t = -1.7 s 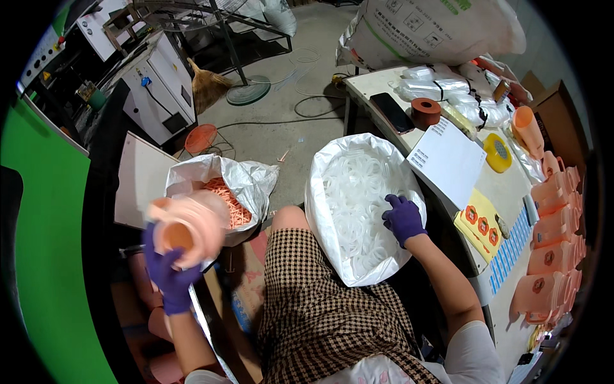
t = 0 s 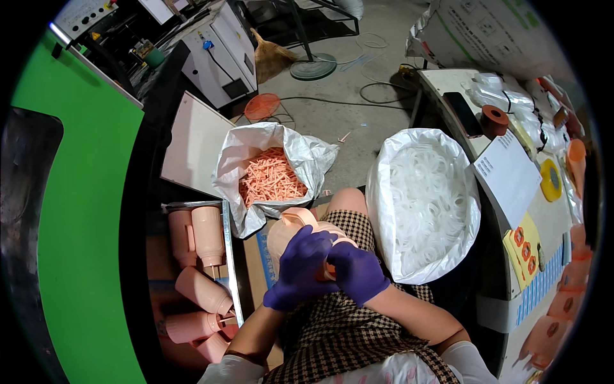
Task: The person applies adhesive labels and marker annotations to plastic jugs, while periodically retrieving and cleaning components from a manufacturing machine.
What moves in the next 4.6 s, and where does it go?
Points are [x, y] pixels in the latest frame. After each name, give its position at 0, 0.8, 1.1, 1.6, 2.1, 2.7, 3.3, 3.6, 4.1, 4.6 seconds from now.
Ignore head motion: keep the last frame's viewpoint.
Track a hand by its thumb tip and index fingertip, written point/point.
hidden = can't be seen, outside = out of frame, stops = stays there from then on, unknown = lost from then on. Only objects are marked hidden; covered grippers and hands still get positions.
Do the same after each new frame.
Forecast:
pink plastic jug: [299, 244] [405, 242] [410, 247] [409, 249] [390, 234] [396, 268] [398, 269] [401, 270] stops
orange flower-shaped sticker: [519, 236] [519, 236] [519, 236] [519, 236] [519, 236] [519, 236] [515, 232] [522, 241] [436, 284] [420, 280]
small blue label: hidden hidden [515, 310] [440, 220] [455, 242] hidden hidden hidden hidden hidden
left hand: [344, 279]/[334, 243] [371, 309]/[391, 308] [393, 287]/[400, 300] [381, 302]/[402, 317] [331, 198]/[336, 169] [397, 207]/[409, 206] [389, 210]/[405, 205] [396, 212]/[410, 207] [404, 206]/[408, 205] [409, 210]/[411, 207]
right hand: [331, 265]/[327, 256] [512, 310]/[523, 306] [509, 313]/[516, 314] [445, 216]/[446, 214] [454, 247]/[462, 227] [522, 241]/[529, 234] [516, 230]/[520, 225] [519, 239]/[523, 234] [449, 278]/[450, 263] [425, 277]/[447, 245]

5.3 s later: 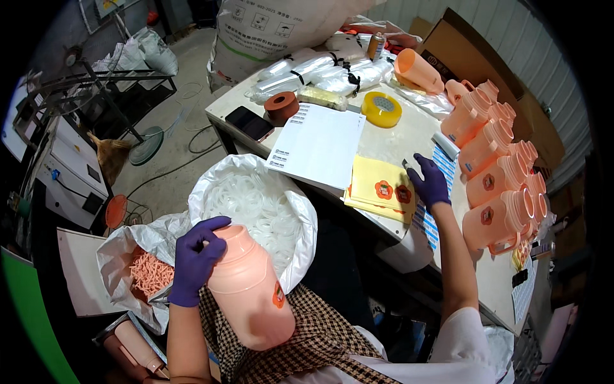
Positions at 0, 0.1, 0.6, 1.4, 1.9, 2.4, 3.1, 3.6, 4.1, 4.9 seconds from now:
pink plastic jug: [249, 290] [248, 297] [261, 297] [267, 290] [262, 289] [261, 290] [331, 242] hidden hidden [409, 93]
pink plastic jug: [137, 346] [137, 346] [137, 346] [137, 346] [137, 346] [137, 346] [137, 346] [137, 346] [139, 337] [153, 330]
small wrapped knife: [409, 169] [406, 169] [306, 134] [298, 267] [278, 283] [272, 283] [388, 174] stops
pink plastic sprue: hidden hidden hidden hidden hidden hidden hidden [156, 366] [184, 347] [235, 308]
left hand: [224, 251]/[224, 244] [225, 239]/[225, 235] [233, 246]/[234, 239] [242, 245]/[240, 233] [232, 244]/[234, 235] [230, 245]/[233, 236] [223, 258]/[217, 230] [179, 365]/[181, 365] [149, 351]/[153, 355] [203, 333]/[167, 320]
right hand: [409, 174]/[412, 163] [407, 173]/[411, 166] [306, 134]/[307, 131] [294, 273]/[279, 260] [284, 293]/[264, 286] [282, 293]/[255, 286] [385, 200]/[371, 192] [361, 174]/[354, 155] [315, 227]/[308, 213] [207, 349]/[189, 333]

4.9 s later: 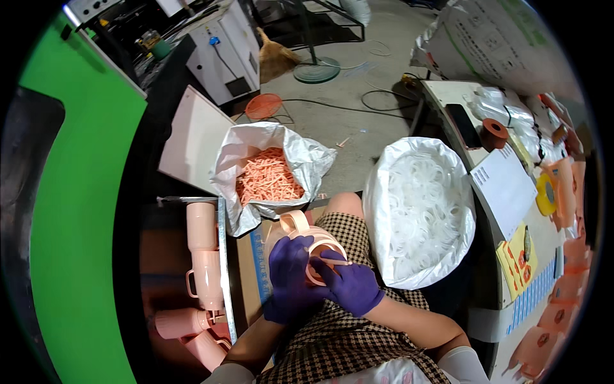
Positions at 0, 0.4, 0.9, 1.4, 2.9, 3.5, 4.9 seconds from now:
pink plastic jug: [309, 248] [312, 231] [226, 164] [294, 245] [409, 245] [413, 254] [381, 276]
small blue label: hidden hidden hidden hidden [511, 331] [474, 280] hidden
pink plastic sprue: [334, 262] [322, 237] hidden hidden hidden hidden hidden
left hand: [334, 274]/[314, 243] [325, 240]/[318, 227] [223, 177]/[173, 163] [300, 264]/[268, 232] [342, 306]/[350, 296] [362, 299]/[379, 308] [372, 213]/[378, 192]
right hand: [316, 290]/[314, 266] [316, 267]/[311, 245] [427, 208]/[431, 203] [413, 231]/[419, 227] [500, 322]/[507, 315] [480, 280]/[482, 277] [513, 261]/[520, 254]

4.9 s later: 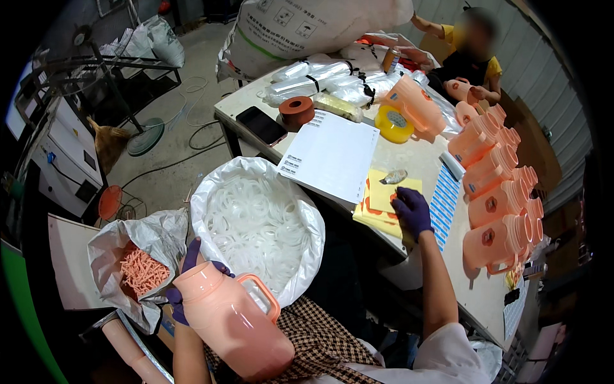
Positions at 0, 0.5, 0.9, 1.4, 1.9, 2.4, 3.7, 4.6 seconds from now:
pink plastic jug: [235, 322] [257, 349] [234, 347] [229, 338] [223, 334] [192, 340] [242, 322] [211, 328]
small wrapped knife: [394, 177] [394, 177] [394, 177] [394, 177] [394, 177] [394, 177] [399, 167] [341, 158]
orange flower-shaped sticker: [395, 198] [401, 201] [401, 204] [400, 202] [422, 190] [245, 331] hidden hidden
yellow sticker backing sheet: [388, 198] [388, 203] [386, 203] [385, 206] [392, 211] stops
left hand: [203, 268]/[201, 244] [185, 277]/[201, 237] [192, 276]/[205, 248] [213, 259]/[225, 251] [213, 258]/[226, 248] [193, 267]/[215, 252] [223, 256]/[223, 252] [236, 261]/[231, 239]
right hand: [396, 204]/[401, 191] [397, 196]/[402, 191] [401, 198]/[403, 194] [406, 210]/[407, 195] [419, 197]/[416, 190] [268, 318]/[253, 275] [399, 169]/[400, 161] [344, 142]/[340, 141]

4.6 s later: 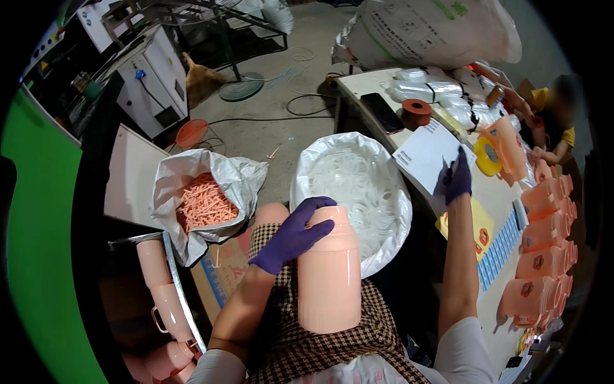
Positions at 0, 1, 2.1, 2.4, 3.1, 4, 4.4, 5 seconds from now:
pink plastic jug: [329, 271] [328, 273] hidden hidden hidden [515, 154] stops
pink plastic jug: [169, 360] [169, 360] [169, 360] [169, 360] [152, 349] [234, 284] [235, 281] [132, 208]
small wrapped knife: [446, 167] [390, 256] hidden hidden hidden [492, 197] stops
pink plastic sprue: hidden hidden hidden [197, 345] hidden [259, 278] [276, 282] hidden
left hand: [333, 223]/[334, 202] [330, 264]/[328, 208] [265, 254]/[262, 246] [191, 376]/[191, 377] [186, 353]/[179, 356] [271, 307]/[221, 247] [287, 303]/[253, 271] [138, 225]/[80, 221]
right hand: [448, 155]/[443, 153] [401, 257]/[379, 241] [489, 210]/[495, 200] unknown

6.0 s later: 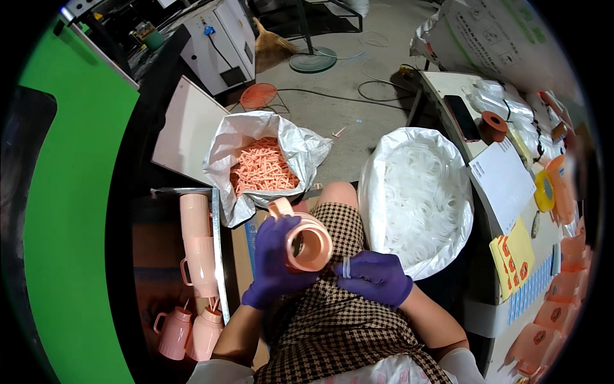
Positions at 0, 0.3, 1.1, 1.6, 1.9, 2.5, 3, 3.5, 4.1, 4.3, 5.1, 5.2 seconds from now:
pink plastic jug: [299, 240] [292, 240] [376, 227] [403, 246] [409, 249] [403, 248] [415, 237] [392, 262] [432, 275] [432, 275] hidden hidden
orange flower-shaped sticker: [524, 271] [524, 271] [524, 271] [524, 271] [524, 271] [524, 271] [524, 271] [524, 271] [512, 267] [511, 266] [517, 318] [511, 317]
small blue label: hidden hidden hidden [505, 300] [506, 292] [422, 209] hidden hidden hidden hidden hidden hidden
translucent plastic ring: [346, 268] [318, 250] hidden hidden hidden hidden hidden hidden hidden hidden hidden hidden
left hand: [321, 261]/[303, 224] [330, 267]/[313, 224] [351, 292]/[359, 269] [364, 289]/[380, 291] [374, 309]/[398, 308] [371, 304]/[394, 309] [372, 182]/[376, 182] [389, 198]/[397, 190] [504, 269]/[526, 264] [499, 260]/[518, 250] [494, 241]/[512, 238] [496, 246]/[516, 246]
right hand: [343, 282]/[339, 270] [328, 263]/[316, 249] [462, 293]/[470, 284] [503, 304]/[507, 302] [508, 294]/[512, 293] [427, 208]/[436, 195] [452, 279]/[454, 264] [491, 280]/[503, 273] [509, 268]/[514, 263] [507, 269]/[511, 264] [510, 314]/[517, 312] [503, 314]/[510, 311]

